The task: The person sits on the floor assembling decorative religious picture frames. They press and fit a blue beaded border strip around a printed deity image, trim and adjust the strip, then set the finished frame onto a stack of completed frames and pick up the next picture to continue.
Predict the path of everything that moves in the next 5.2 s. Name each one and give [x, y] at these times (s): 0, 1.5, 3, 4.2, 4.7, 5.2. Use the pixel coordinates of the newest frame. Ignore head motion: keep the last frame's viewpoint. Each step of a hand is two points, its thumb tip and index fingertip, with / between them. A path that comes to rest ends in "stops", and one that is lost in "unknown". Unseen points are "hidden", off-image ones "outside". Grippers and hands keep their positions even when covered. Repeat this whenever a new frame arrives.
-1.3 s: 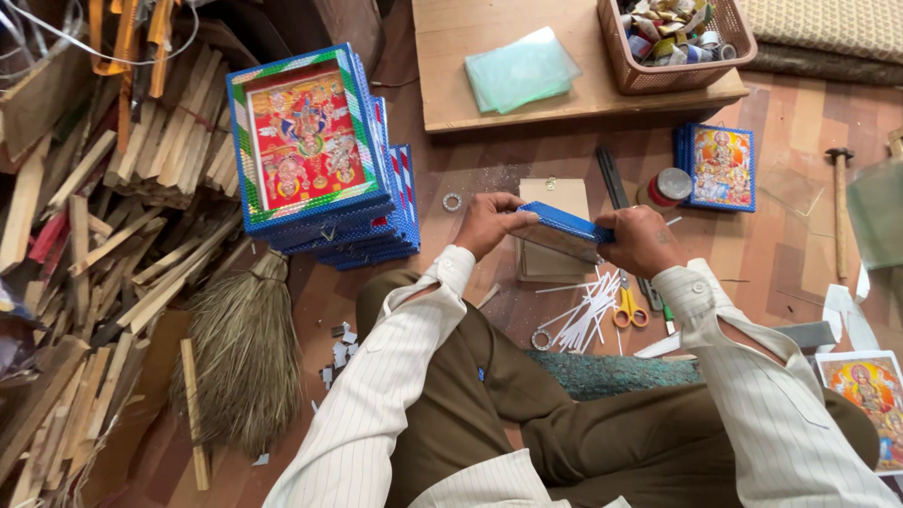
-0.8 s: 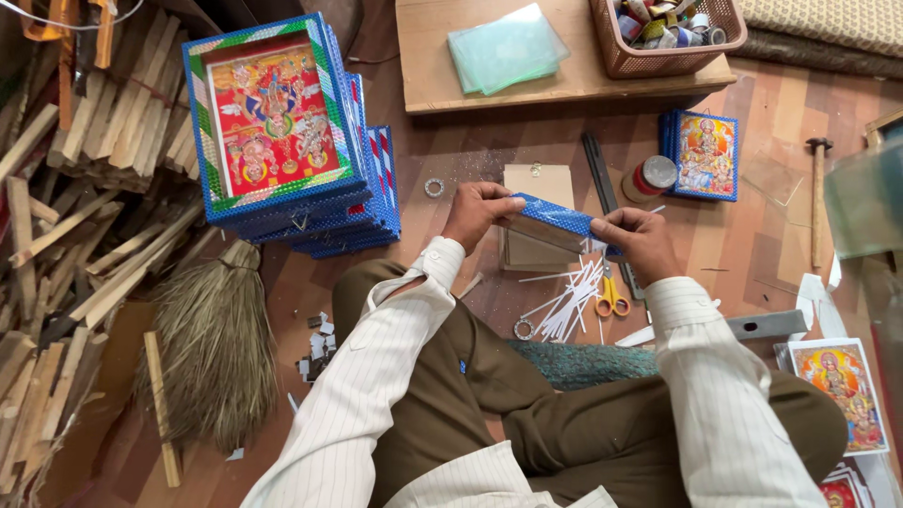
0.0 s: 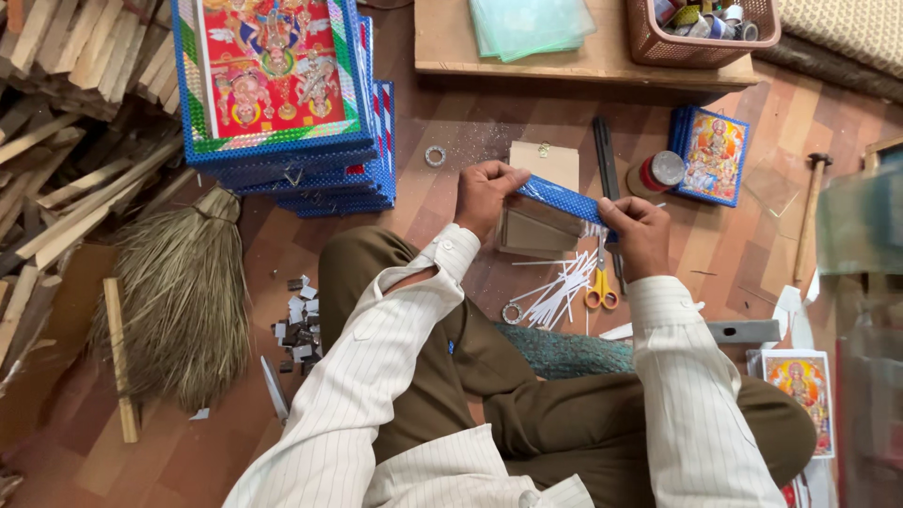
small blue-bordered deity picture frame: [556, 207] [558, 200] [535, 201] [524, 206] [534, 209] [538, 210]
roll of shiny blue border tape: [611, 236] hidden [604, 226] [605, 213] [603, 207] [602, 218]
left hand: [525, 170]/[523, 181] [540, 172]/[528, 180] [569, 222]/[592, 202] [589, 214]/[581, 208] [492, 196]/[491, 187] [646, 194]/[630, 172]
right hand: [606, 205]/[605, 217] [571, 182]/[589, 152] [624, 218]/[616, 216] [600, 207]/[615, 203] [600, 202]/[624, 201] [601, 203]/[638, 189]

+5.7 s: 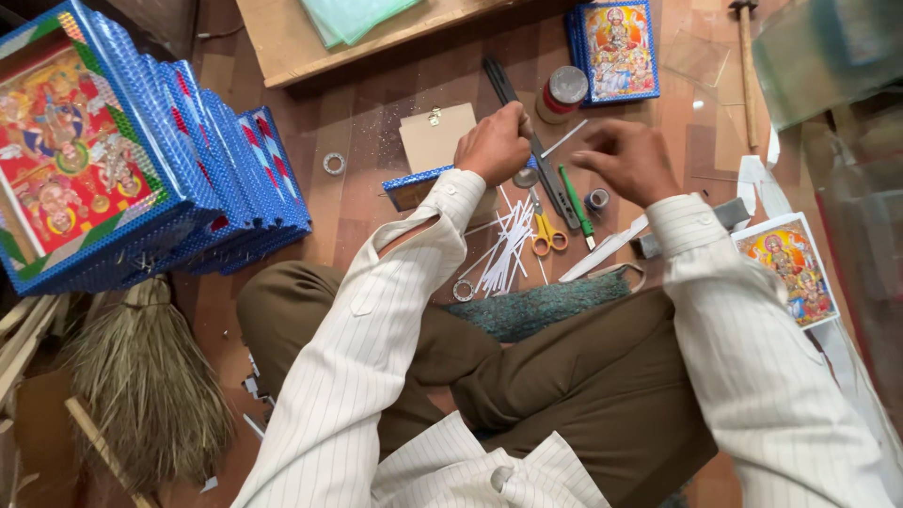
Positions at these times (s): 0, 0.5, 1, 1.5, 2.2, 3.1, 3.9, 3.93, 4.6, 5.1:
small blue-bordered deity picture frame: [444, 182] [451, 183] [461, 178] [463, 178] [458, 176] stops
roll of shiny blue border tape: [526, 174] [525, 179] [537, 156] [535, 156] [535, 151] stops
left hand: [518, 141]/[523, 132] [533, 165]/[532, 151] [552, 129]/[547, 146] [553, 134]/[546, 143] [552, 134]/[547, 138] [548, 128]/[541, 137] [549, 129]/[539, 137] [549, 130]/[540, 137] [547, 130]/[539, 141] [544, 131]/[534, 146]
right hand: [575, 163]/[586, 141] [600, 225]/[611, 215] [597, 216]/[609, 212] [592, 218]/[601, 212] [593, 219]/[599, 209] [584, 207]/[593, 209] [591, 216]/[594, 208] [591, 218]/[594, 208] [577, 175]/[580, 173] [532, 178]/[527, 169]

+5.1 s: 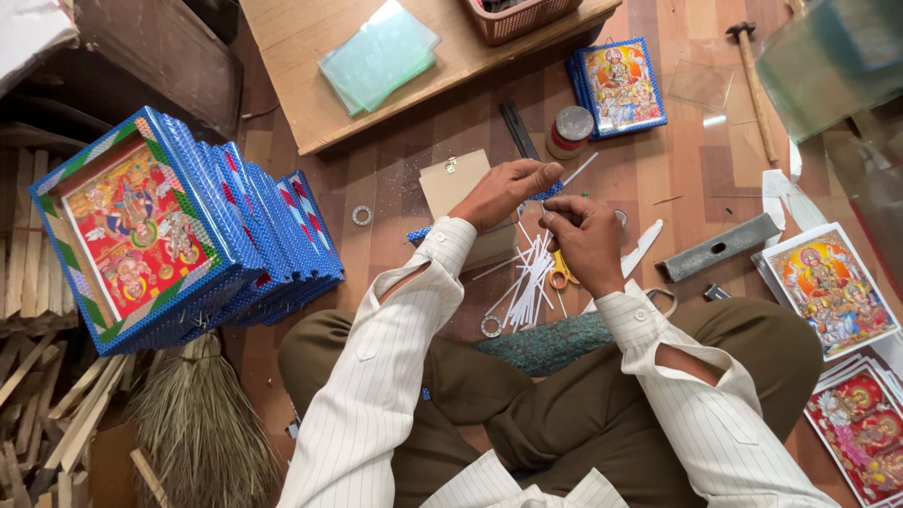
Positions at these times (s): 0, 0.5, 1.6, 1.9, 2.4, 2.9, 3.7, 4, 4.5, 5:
small blue-bordered deity picture frame: [474, 219] [470, 218] [467, 224] [471, 224] [454, 237] [407, 217] [523, 290] [517, 334] [519, 348] [523, 355]
roll of shiny blue border tape: [549, 188] [557, 152] [547, 273] [547, 273] [533, 280] [455, 303] hidden hidden hidden hidden
left hand: [554, 169]/[548, 182] [556, 171]/[555, 174] [559, 191]/[542, 148] [493, 222]/[489, 205] [428, 237]/[425, 224] [386, 220]/[380, 218] [479, 278]/[486, 259] [450, 279]/[479, 277] [456, 291]/[482, 292] [450, 296]/[472, 299]
right hand: [548, 212]/[543, 204] [555, 260]/[553, 252] [571, 203]/[576, 196] [562, 235]/[564, 223] [546, 283]/[546, 259] [493, 301]/[497, 258] [552, 283]/[559, 268] [538, 323]/[547, 309] [535, 350]/[545, 333] [554, 343]/[560, 333]

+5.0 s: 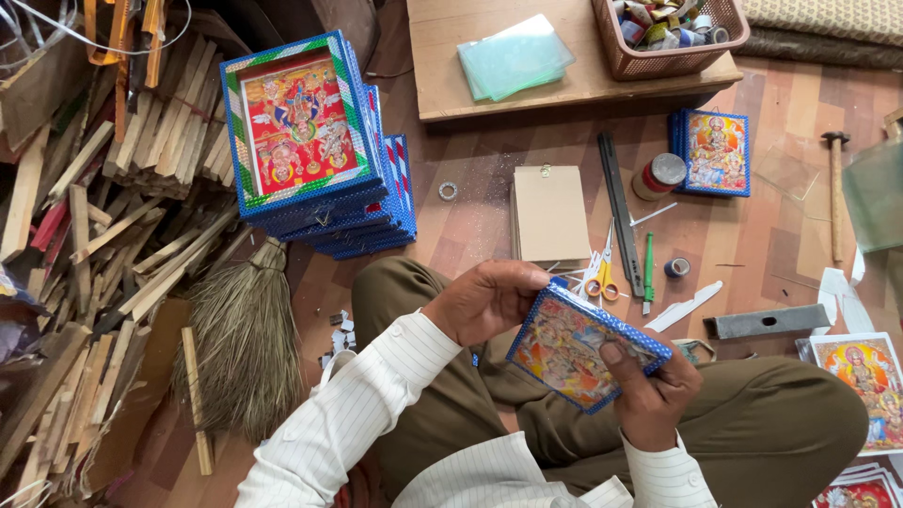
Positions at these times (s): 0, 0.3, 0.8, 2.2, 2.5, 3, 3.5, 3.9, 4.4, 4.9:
small blue-bordered deity picture frame: [584, 347] [586, 358] [583, 383] [620, 311] [622, 317] [600, 304] [590, 308] [570, 310] [546, 321] [551, 324]
left hand: [537, 273]/[554, 282] [534, 290]/[551, 295] [548, 332]/[558, 310] [540, 325]/[545, 316] [540, 338]/[554, 317] [593, 353]/[579, 318] [539, 301]/[552, 320] [487, 277]/[527, 278] [490, 254]/[529, 268] [497, 259]/[532, 268]
right hand: [612, 347]/[620, 340] [609, 357]/[620, 341] [626, 361]/[624, 352] [691, 297]/[692, 280] [689, 303]/[673, 267] [663, 308]/[677, 272] [638, 324]/[665, 292] [663, 329]/[639, 317] [589, 360]/[581, 313] [618, 368]/[594, 303]

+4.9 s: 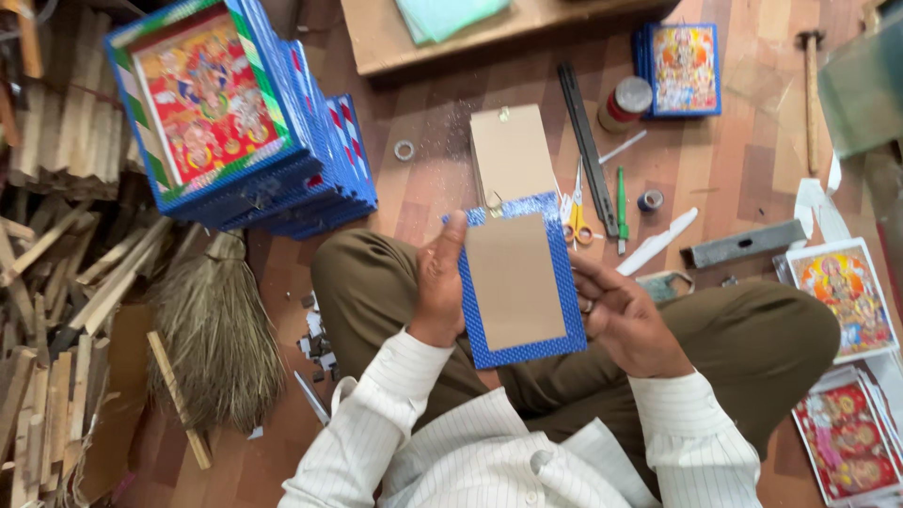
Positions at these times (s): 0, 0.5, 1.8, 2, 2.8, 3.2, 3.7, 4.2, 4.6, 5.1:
small blue-bordered deity picture frame: [518, 279] [522, 300] [550, 284] [553, 275] [546, 243] [724, 108] [692, 69] stops
thin bunch of cardboard-backed picture panels: [512, 154] [512, 154] [512, 154] [512, 154] [512, 154] [512, 154] [512, 154] [512, 154] [512, 159] [549, 125]
left hand: [454, 220]/[492, 224] [492, 251]/[505, 266] [503, 315]/[521, 318] [501, 304]/[524, 305] [524, 219]/[541, 215] [447, 174]/[453, 177] [467, 189]/[472, 191] [491, 191]/[478, 182] [510, 210]/[488, 183] [529, 199]/[513, 174]
right hand: [588, 316]/[561, 252] [549, 221]/[538, 229] [614, 219]/[592, 224] [639, 224]/[606, 223] [518, 299]/[567, 215] [671, 117]/[764, 79] [655, 92]/[722, 61] [615, 177]/[635, 150] [549, 218]/[561, 178] [593, 162]/[607, 140]

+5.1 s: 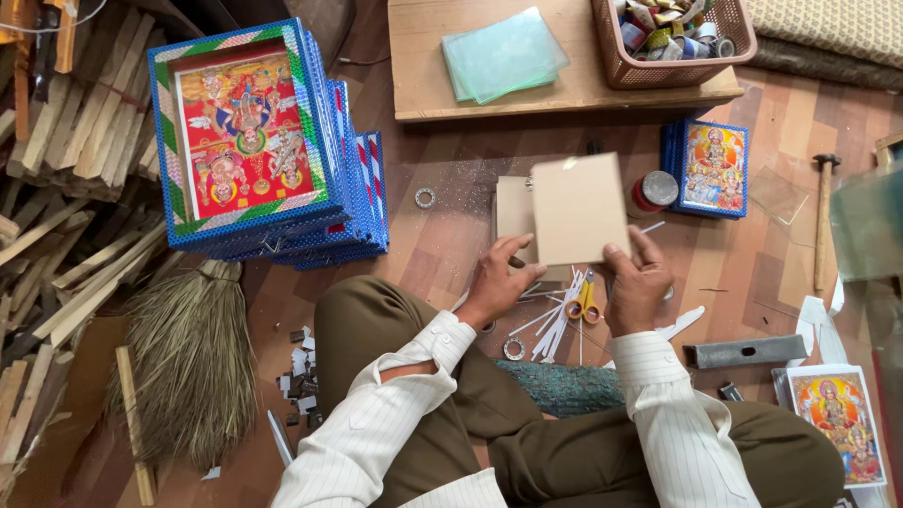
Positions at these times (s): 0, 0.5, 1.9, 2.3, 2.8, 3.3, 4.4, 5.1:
thin bunch of cardboard-backed picture panels: [580, 209] [535, 231] [478, 205] [472, 201] [438, 179] [504, 204] [527, 229] [514, 217]
stack of cardboard-backed picture panels: [525, 230] [525, 230] [529, 228] [519, 224] [543, 228] [560, 236] [525, 241] [504, 232]
left hand: [541, 269]/[529, 239] [516, 257]/[495, 234] [481, 243]/[473, 221] [476, 236]/[468, 219] [455, 210]/[432, 195] [509, 218]/[501, 212] [527, 249]/[511, 233] [438, 218]/[431, 208]
right hand: [611, 245]/[627, 225] [538, 274]/[565, 248] [543, 247]/[551, 253] [538, 238]/[541, 232] [516, 259]/[532, 230] [603, 214]/[600, 227] [539, 248]/[547, 227] [528, 257]/[570, 221]

